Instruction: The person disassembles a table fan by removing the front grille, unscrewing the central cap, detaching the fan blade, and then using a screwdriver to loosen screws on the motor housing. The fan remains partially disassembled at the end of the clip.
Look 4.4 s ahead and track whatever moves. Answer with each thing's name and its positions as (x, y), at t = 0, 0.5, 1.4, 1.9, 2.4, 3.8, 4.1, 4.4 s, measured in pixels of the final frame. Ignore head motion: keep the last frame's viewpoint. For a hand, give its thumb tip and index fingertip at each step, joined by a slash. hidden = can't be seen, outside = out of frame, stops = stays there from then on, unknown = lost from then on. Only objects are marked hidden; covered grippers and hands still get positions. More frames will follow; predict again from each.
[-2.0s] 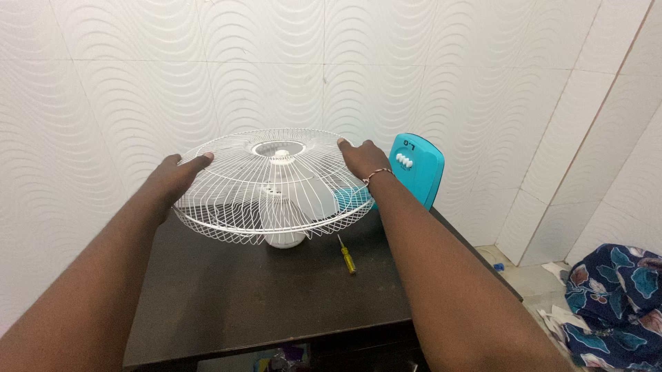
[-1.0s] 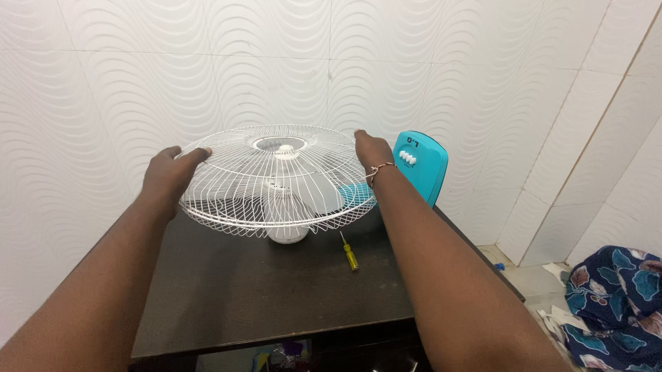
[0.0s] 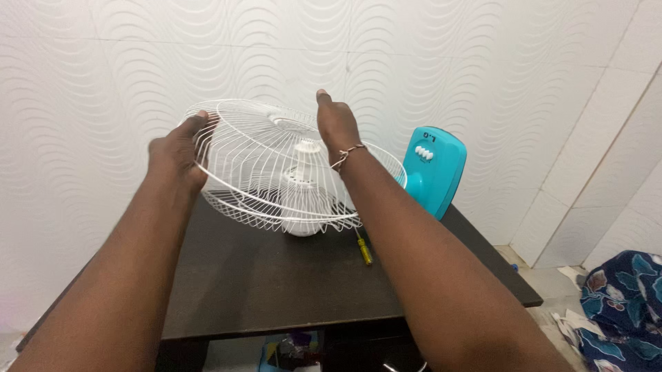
white wire front fan grille: (292, 151) (294, 138) (311, 106) (202, 50) (83, 72) (133, 231) (165, 227) (160, 225)
left hand: (201, 121)/(204, 126) (203, 96)/(215, 89) (188, 71)/(216, 55) outside (25, 29)/(35, 19) (194, 260)/(210, 240) (215, 269)/(221, 248) (160, 183)/(165, 187)
right hand: (322, 93)/(319, 120) (235, 142)/(266, 108) (272, 169)/(270, 91) (214, 157)/(233, 73) (175, 183)/(181, 108) (281, 176)/(298, 136) (286, 185)/(303, 149) (299, 162)/(312, 136)

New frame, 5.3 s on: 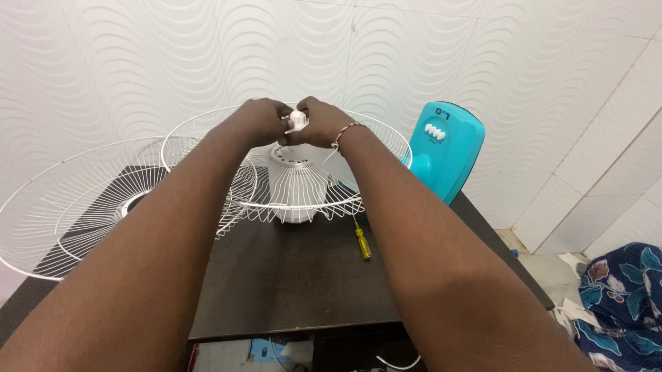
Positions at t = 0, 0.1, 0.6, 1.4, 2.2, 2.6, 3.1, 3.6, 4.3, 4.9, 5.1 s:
translucent plastic fan blade: (297, 134) (296, 133) (309, 125) (276, 127) (278, 111) (278, 110) (277, 108) (286, 102) (279, 111) (289, 107) (290, 111)
left hand: (293, 125)/(288, 116) (300, 125)/(292, 116) (302, 126)/(289, 120) (302, 138)/(278, 110) (289, 131)/(274, 104) (294, 146)/(272, 113) (286, 146)/(270, 119) (279, 144)/(264, 116) (279, 145)/(259, 119) (302, 154)/(264, 110) (298, 156)/(260, 104)
right hand: (283, 146)/(301, 109) (282, 150)/(302, 115) (281, 154)/(301, 124) (304, 123)/(317, 136) (274, 110)/(302, 124) (281, 111)/(301, 120) (277, 112)/(303, 121) (273, 109)/(296, 117) (266, 110)/(296, 118) (270, 115)/(299, 121) (272, 114)/(300, 123)

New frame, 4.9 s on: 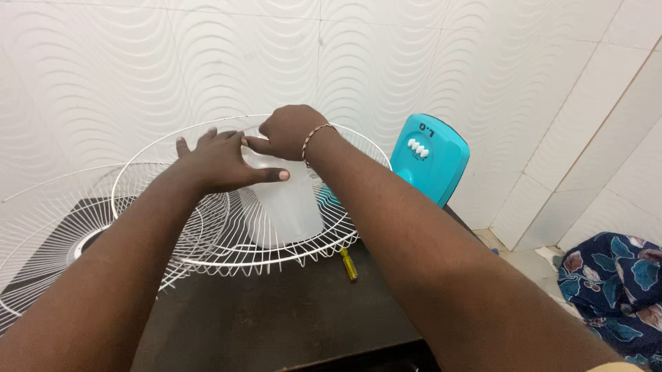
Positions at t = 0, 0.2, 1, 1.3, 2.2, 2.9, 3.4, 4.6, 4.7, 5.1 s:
left hand: (285, 182)/(241, 137) (281, 186)/(236, 131) (274, 184)/(240, 138) stops
right hand: (247, 144)/(278, 146) (250, 143)/(280, 149) (261, 147)/(277, 137) (254, 143)/(269, 133) (244, 140)/(277, 144) (258, 151)/(259, 140) (249, 150)/(262, 140) (257, 150)/(267, 136) (257, 149)/(254, 138) (249, 151)/(265, 138)

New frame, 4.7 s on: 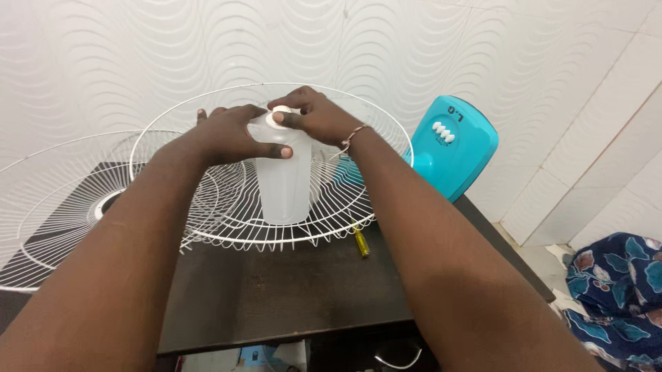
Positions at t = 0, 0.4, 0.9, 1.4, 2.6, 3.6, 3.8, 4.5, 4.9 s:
left hand: (289, 158)/(260, 115) (291, 156)/(260, 117) (291, 157)/(263, 116) (292, 158)/(264, 111) (293, 158)/(272, 96) (293, 158)/(267, 96) (293, 159)/(269, 91) (294, 160)/(271, 101) (293, 163)/(278, 111)
right hand: (274, 120)/(271, 109) (266, 121)/(282, 109) (282, 121)/(281, 113) (281, 134)/(287, 107) (284, 134)/(297, 108) (284, 135)/(294, 108) (283, 136)/(293, 103) (284, 136)/(294, 105) (285, 136)/(291, 110)

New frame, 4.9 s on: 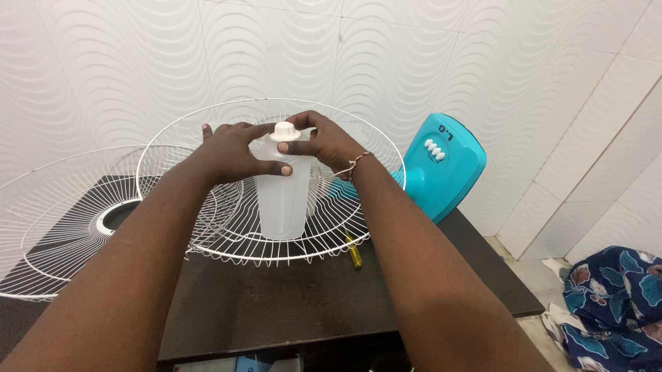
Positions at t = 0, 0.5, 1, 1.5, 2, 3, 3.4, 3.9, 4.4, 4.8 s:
white plastic blade cap: (284, 131) (284, 130) (274, 129) (243, 126) (80, 144) (174, 243) (174, 243) (174, 243) hidden hidden
left hand: (290, 176)/(276, 127) (291, 175)/(275, 124) (286, 140)/(270, 132) (266, 137)/(238, 123) (113, 134)/(92, 138) (131, 176)/(125, 172) (192, 122)/(190, 118) (234, 147)/(270, 136) (294, 160)/(261, 144) (275, 162)/(268, 150)
right hand: (282, 151)/(288, 126) (282, 151)/(286, 123) (282, 154)/(280, 126) (272, 151)/(278, 135) (271, 147)/(282, 133) (271, 147)/(282, 131) (269, 148)/(280, 132) (296, 140)/(279, 127) (301, 167)/(282, 127) (300, 169)/(286, 127)

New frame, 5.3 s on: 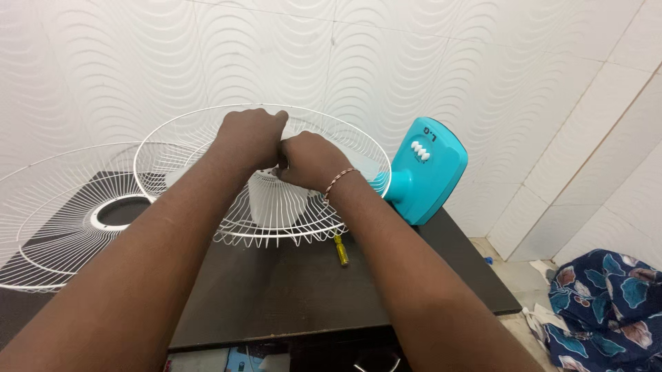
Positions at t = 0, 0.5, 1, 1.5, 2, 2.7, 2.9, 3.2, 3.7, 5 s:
left hand: (274, 164)/(272, 130) (272, 165)/(270, 128) (272, 157)/(266, 136) (274, 154)/(269, 140) (276, 159)/(275, 134) (266, 131)/(248, 145) (268, 134)/(257, 149) (276, 137)/(253, 149) (276, 135)/(257, 151) (257, 122)/(241, 125)
right hand: (280, 175)/(285, 170) (276, 183)/(282, 180) (270, 188)/(268, 173) (269, 187)/(269, 177) (271, 189)/(268, 173) (271, 197)/(266, 176) (270, 197)/(265, 176) (269, 197)/(266, 177) (267, 197)/(266, 176) (303, 152)/(307, 146)

